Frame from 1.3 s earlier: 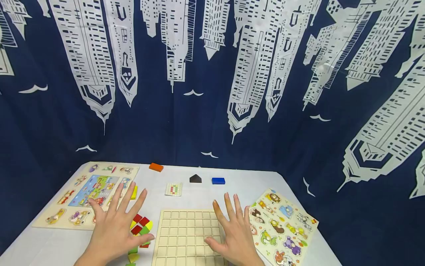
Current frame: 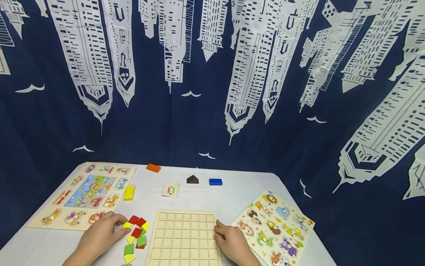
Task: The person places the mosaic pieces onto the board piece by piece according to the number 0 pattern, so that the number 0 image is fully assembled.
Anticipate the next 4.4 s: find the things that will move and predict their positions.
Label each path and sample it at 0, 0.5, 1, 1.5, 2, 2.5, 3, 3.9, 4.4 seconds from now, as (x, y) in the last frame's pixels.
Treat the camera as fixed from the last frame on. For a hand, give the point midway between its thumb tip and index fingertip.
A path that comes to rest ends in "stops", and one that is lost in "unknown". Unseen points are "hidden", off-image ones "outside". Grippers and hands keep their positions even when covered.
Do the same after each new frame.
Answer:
yellow quarter-circle tile: (127, 225) (125, 225) (125, 221) (160, 230) (175, 225) stops
left hand: (135, 227) (133, 226) (134, 223) (169, 230) (184, 227) (183, 229) (184, 226) (151, 239) (150, 243)

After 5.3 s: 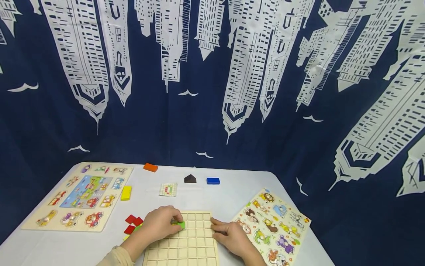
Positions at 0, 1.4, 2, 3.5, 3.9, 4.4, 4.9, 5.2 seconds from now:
yellow quarter-circle tile: hidden (144, 225) (146, 225) (189, 222) (194, 224) (193, 225) stops
left hand: (187, 227) (152, 226) (154, 228) (194, 224) (197, 227) (197, 228) (148, 206) (133, 226)

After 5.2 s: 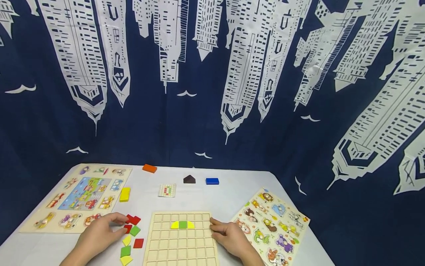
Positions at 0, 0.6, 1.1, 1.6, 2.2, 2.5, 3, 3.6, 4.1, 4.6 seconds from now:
red square tile: (127, 228) (141, 226) (169, 235) stops
red square tile: (135, 220) (135, 220) (135, 220) (135, 220) (135, 220) (136, 220) (136, 220) (147, 219) (171, 245) (172, 244)
left hand: (133, 227) (148, 229) (175, 239) (179, 239) (177, 238) (160, 220) (141, 221) (155, 222) (176, 250) (177, 248)

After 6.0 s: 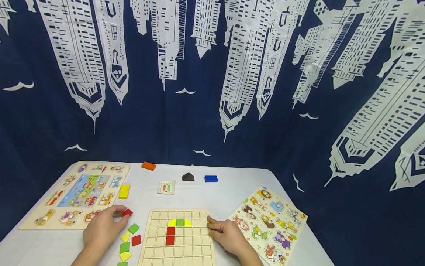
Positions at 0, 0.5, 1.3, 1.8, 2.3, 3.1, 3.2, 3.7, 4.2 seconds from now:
red square tile: (127, 213) (168, 256) (169, 249) stops
yellow quarter-circle tile: (126, 237) (126, 237) (125, 233) (124, 231) (124, 225) (165, 264) (169, 265) (170, 261) (169, 259)
left hand: (134, 215) (172, 258) (161, 236) (133, 230) (132, 226) outside outside (175, 264) (173, 252)

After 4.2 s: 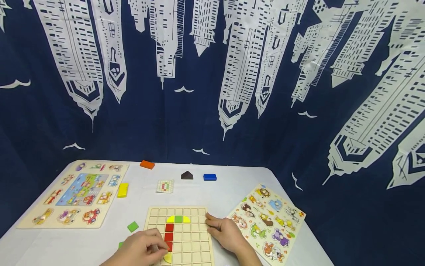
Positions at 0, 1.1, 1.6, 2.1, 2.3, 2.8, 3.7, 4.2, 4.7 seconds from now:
red square tile: hidden (136, 237) (147, 237) (175, 259) stops
green square tile: (133, 227) (133, 227) (133, 227) (133, 227) (133, 227) (133, 227) (133, 224) (146, 223) (182, 230)
left hand: (172, 250) (141, 238) (154, 239) (180, 262) (183, 263) unknown

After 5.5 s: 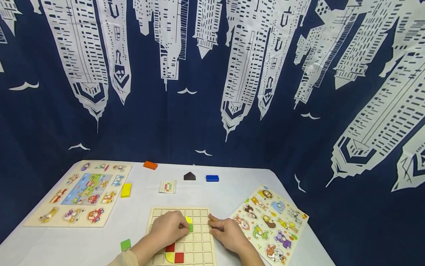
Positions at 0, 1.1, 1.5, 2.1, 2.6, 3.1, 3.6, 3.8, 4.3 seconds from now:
green square tile: (126, 245) (124, 239) (127, 235) (161, 248) (187, 243) (190, 238) stops
left hand: (193, 231) (132, 238) (131, 239) (164, 249) (189, 245) (192, 241) (171, 237) (142, 243) (130, 259)

